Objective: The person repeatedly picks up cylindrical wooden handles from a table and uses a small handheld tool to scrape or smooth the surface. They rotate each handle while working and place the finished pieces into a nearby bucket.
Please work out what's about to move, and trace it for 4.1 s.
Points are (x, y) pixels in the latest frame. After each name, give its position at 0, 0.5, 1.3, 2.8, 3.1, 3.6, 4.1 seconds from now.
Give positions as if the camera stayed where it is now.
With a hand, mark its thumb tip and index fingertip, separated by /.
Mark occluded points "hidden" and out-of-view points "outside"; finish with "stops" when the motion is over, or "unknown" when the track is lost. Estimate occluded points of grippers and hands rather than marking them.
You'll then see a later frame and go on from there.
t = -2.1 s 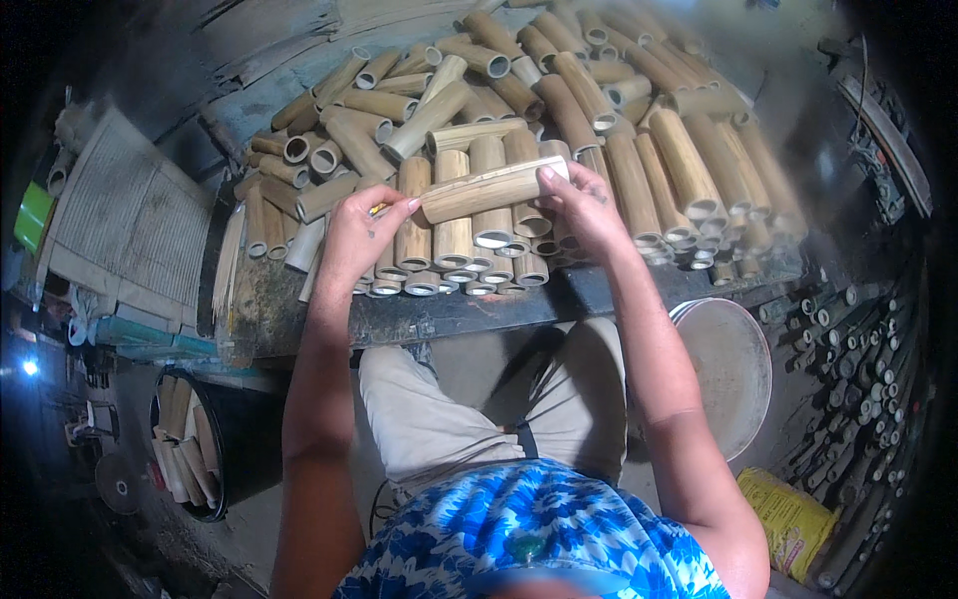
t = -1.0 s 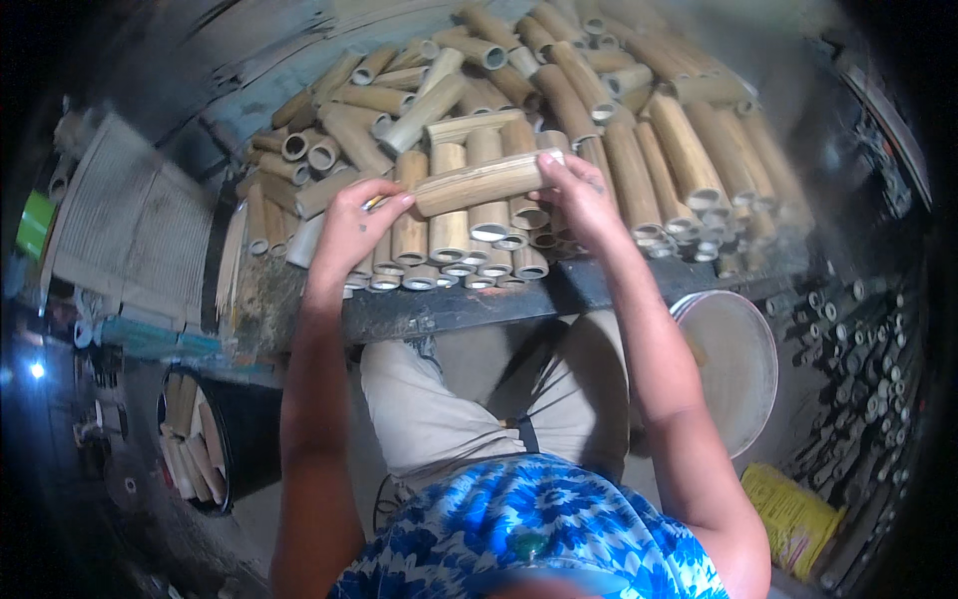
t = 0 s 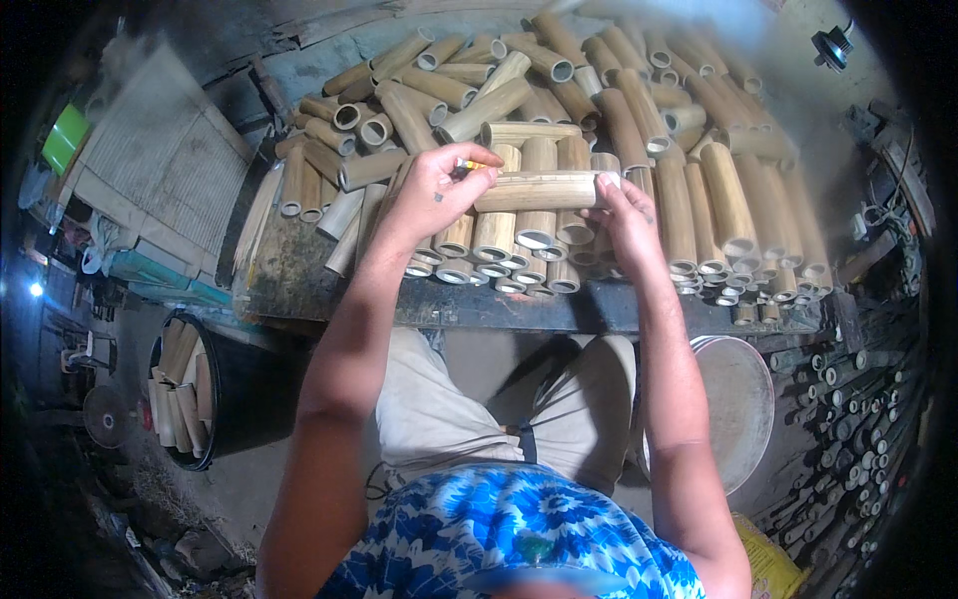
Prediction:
short yellow pencil: (470, 165) (484, 170) (495, 171) (519, 167) (528, 165) (536, 168) (549, 170)
thin bamboo strip: (530, 175) (400, 194) (404, 191) (435, 188) (436, 188) (447, 185) (455, 185)
left hand: (492, 174)/(497, 163) (497, 182)/(503, 178) (510, 183)/(516, 178) (537, 180)/(542, 177) (546, 178)/(552, 175) (551, 183)/(554, 179) (566, 183)/(569, 180)

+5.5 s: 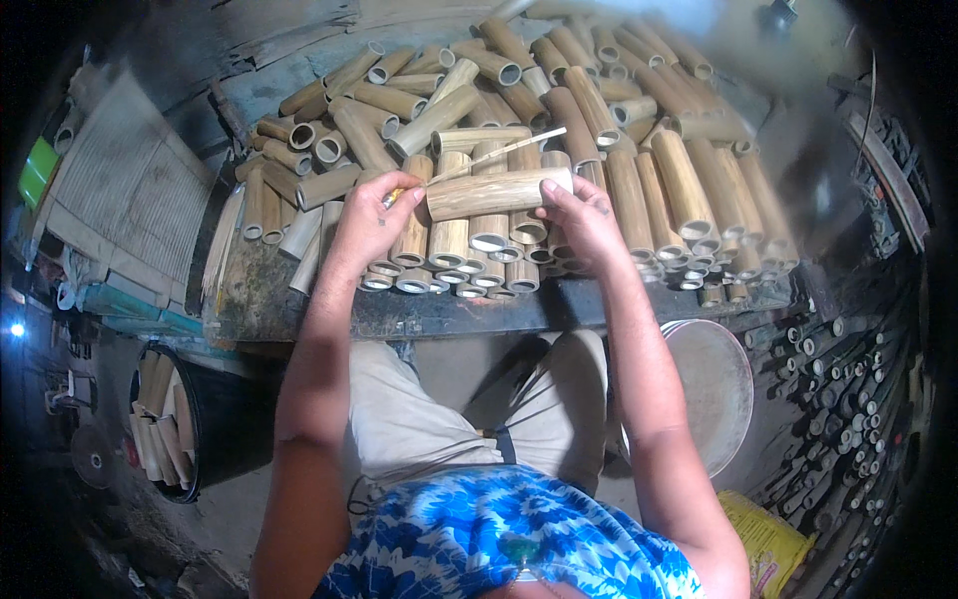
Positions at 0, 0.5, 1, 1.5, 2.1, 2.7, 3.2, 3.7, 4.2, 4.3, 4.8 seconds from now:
short yellow pencil: (394, 195) (388, 197) (388, 196) (390, 200) (391, 198) (441, 170) (446, 168) (491, 166) (478, 156) (448, 150) (388, 198)
thin bamboo strip: (495, 154) (492, 180) (492, 180) (492, 181) (492, 181) (359, 205) (363, 203) (399, 195) (394, 197) (375, 200) (464, 120)
left hand: (421, 194)/(416, 188) (424, 196)/(411, 195) (423, 198)/(413, 194) (419, 199)/(411, 190) (419, 200)/(412, 189) (461, 180)/(467, 173) (464, 180)/(470, 177) (508, 179)/(512, 177) (499, 167)/(504, 169) (472, 156)/(477, 155) (414, 194)/(415, 196)

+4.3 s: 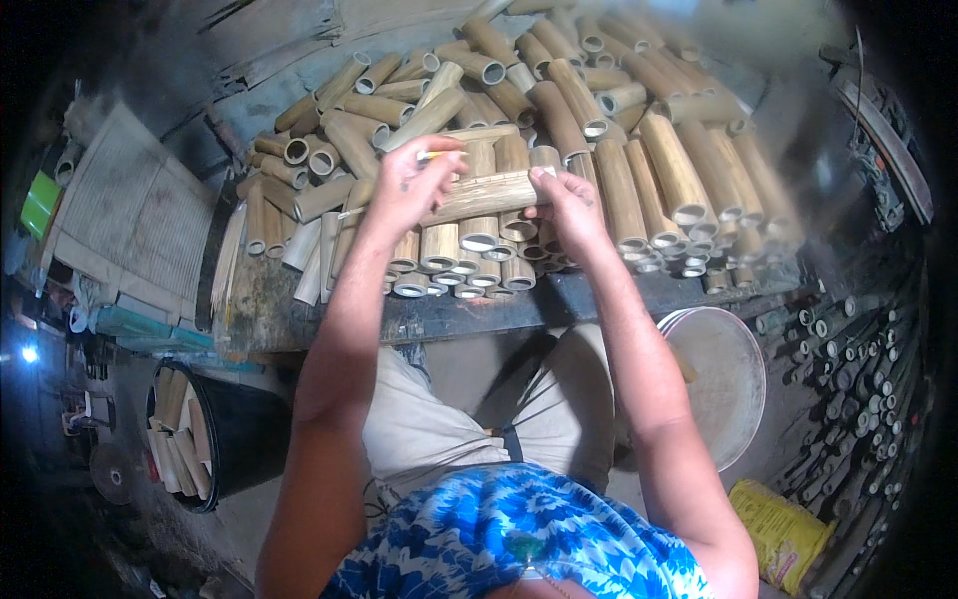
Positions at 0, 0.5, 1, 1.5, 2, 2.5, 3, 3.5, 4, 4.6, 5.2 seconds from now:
bamboo tube: (488, 195) (480, 198) (485, 196) (481, 198) (483, 197) (485, 198) (486, 198) (484, 197) (486, 195) (483, 198) (596, 275)
short yellow pencil: (431, 154) (379, 206) (375, 208) (374, 207) (377, 209) (382, 182) (413, 181) (417, 182) (486, 167) (469, 159) (350, 261)
thin bamboo strip: (364, 210) (446, 124) (481, 167) (474, 182) (475, 183) (468, 185) (342, 220) (343, 221) (388, 205) (384, 207) (446, 196)
left hand: (455, 159)/(461, 157) (404, 201)/(406, 202) (406, 203)/(401, 201) (408, 203)/(394, 205) (402, 209)/(394, 200) (399, 187)/(399, 176) (431, 186)/(436, 183) (431, 189)/(436, 187) (503, 176)/(508, 172) (487, 170)/(494, 166) (377, 250)/(376, 242)
right hand: (537, 169)/(525, 182) (531, 177)/(523, 177) (532, 183)/(526, 180) (536, 173)/(523, 177) (537, 171)/(526, 181) (540, 173)/(528, 181) (539, 171)/(530, 187) (538, 171)/(528, 186) (535, 174)/(521, 182) (533, 174)/(519, 182) (670, 276)/(656, 259)

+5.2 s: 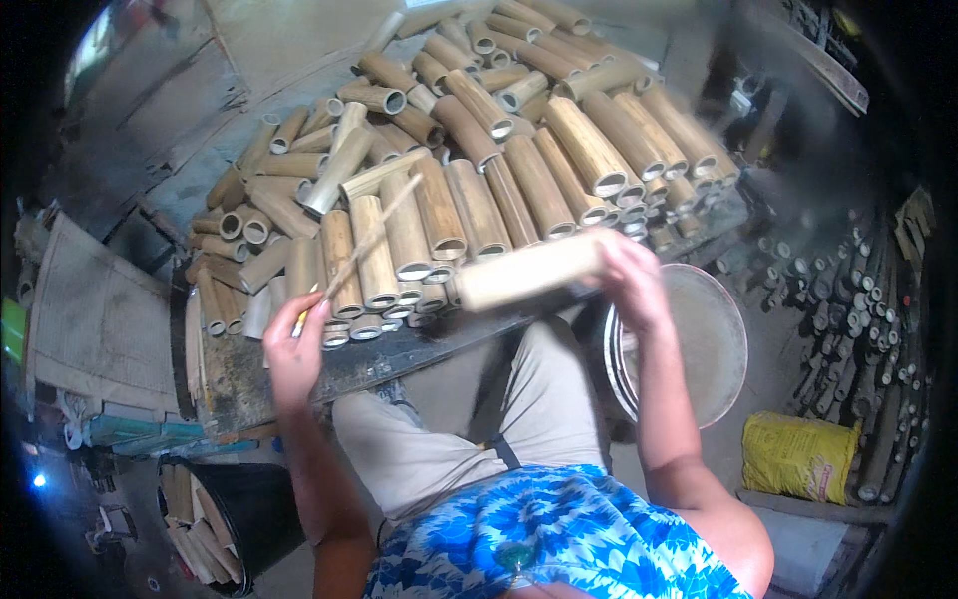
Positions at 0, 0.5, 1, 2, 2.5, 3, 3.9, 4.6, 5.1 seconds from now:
bamboo tube: (536, 270) (650, 374) (650, 374) hidden hidden hidden hidden hidden hidden
bamboo tube: (584, 145) (584, 145) (578, 139) (409, 213) stops
short yellow pencil: (299, 322) (303, 353) (297, 367) (301, 280) (311, 260) (311, 257) (316, 258) (334, 227) (342, 229)
thin bamboo strip: (371, 237) (356, 261) (350, 270) (377, 207) (397, 203) (396, 204) (397, 207) (386, 212) (282, 281)
left hand: (321, 305)/(318, 297) (320, 339)/(316, 331) (314, 351)/(312, 340) (324, 265)/(321, 261) (339, 248)/(331, 246) (339, 247)/(332, 243) (340, 254)/(333, 243) (351, 230)/(351, 215) (358, 231)/(362, 228)
right hand: (607, 250)/(589, 237) (696, 359)/(691, 372) (587, 179)/(613, 154) (448, 182)/(443, 188) (445, 187)/(437, 190) (447, 182)/(435, 191) (454, 183)/(445, 189) (453, 184)/(446, 191) (453, 186)/(447, 196)

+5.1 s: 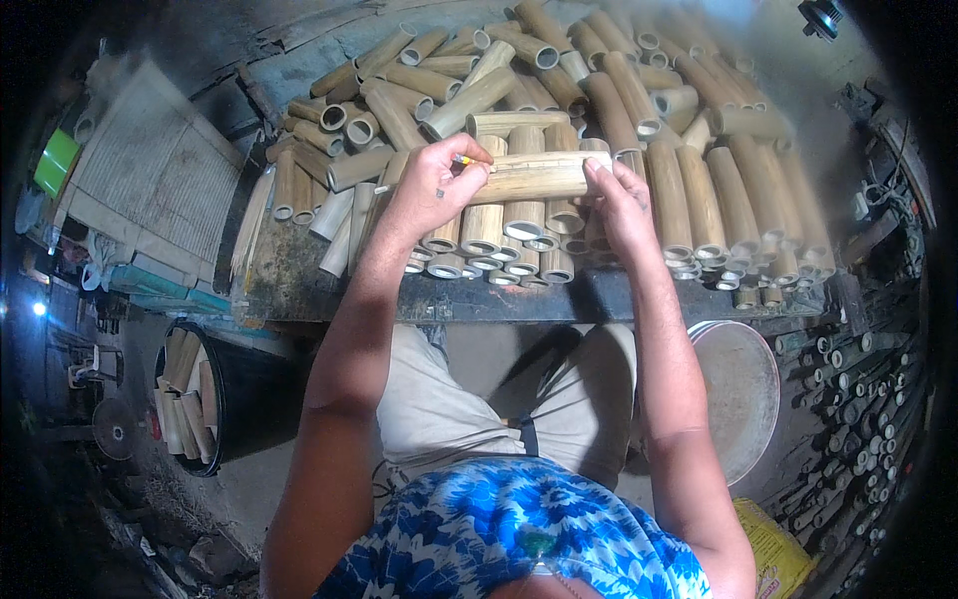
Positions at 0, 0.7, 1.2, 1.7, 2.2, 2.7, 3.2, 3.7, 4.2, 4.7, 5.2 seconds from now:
short yellow pencil: (467, 160) (477, 158) (483, 161) (492, 157) (495, 161) (509, 162) (521, 160) (527, 161) (541, 160) (461, 140) (429, 177)
thin bamboo strip: (383, 189) (388, 185) (394, 185) (401, 182) (406, 184) (417, 180) (427, 177) (431, 177) (439, 176) (475, 132) (507, 96)
left hand: (484, 169)/(488, 167) (496, 168)/(501, 165) (498, 169)/(502, 166) (508, 166)/(513, 161) (507, 170)/(512, 166) (523, 174)/(525, 168) (539, 169)/(542, 164) (544, 172)/(546, 166) (557, 172)/(559, 164) (492, 146)/(493, 136) (457, 174)/(456, 170)

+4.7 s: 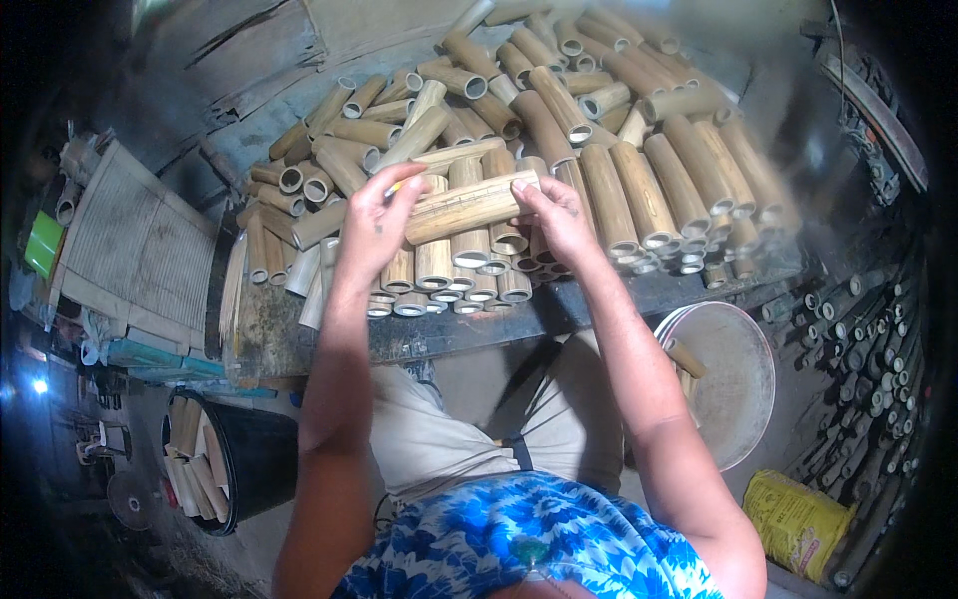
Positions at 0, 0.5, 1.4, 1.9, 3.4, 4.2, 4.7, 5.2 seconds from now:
short yellow pencil: (397, 187) (379, 225) (373, 222) (371, 221) (422, 197) (453, 181) (459, 181) (369, 222)
thin bamboo strip: (410, 176) (435, 135) (467, 190) (467, 190) (344, 234) (373, 224) (378, 220) (458, 192)
left hand: (425, 187)/(426, 177) (402, 218)/(402, 214) (405, 217)/(392, 217) (406, 217)/(392, 217) (441, 201)/(446, 190) (470, 190)/(475, 188) (479, 190)/(485, 190) (392, 219)/(387, 208)

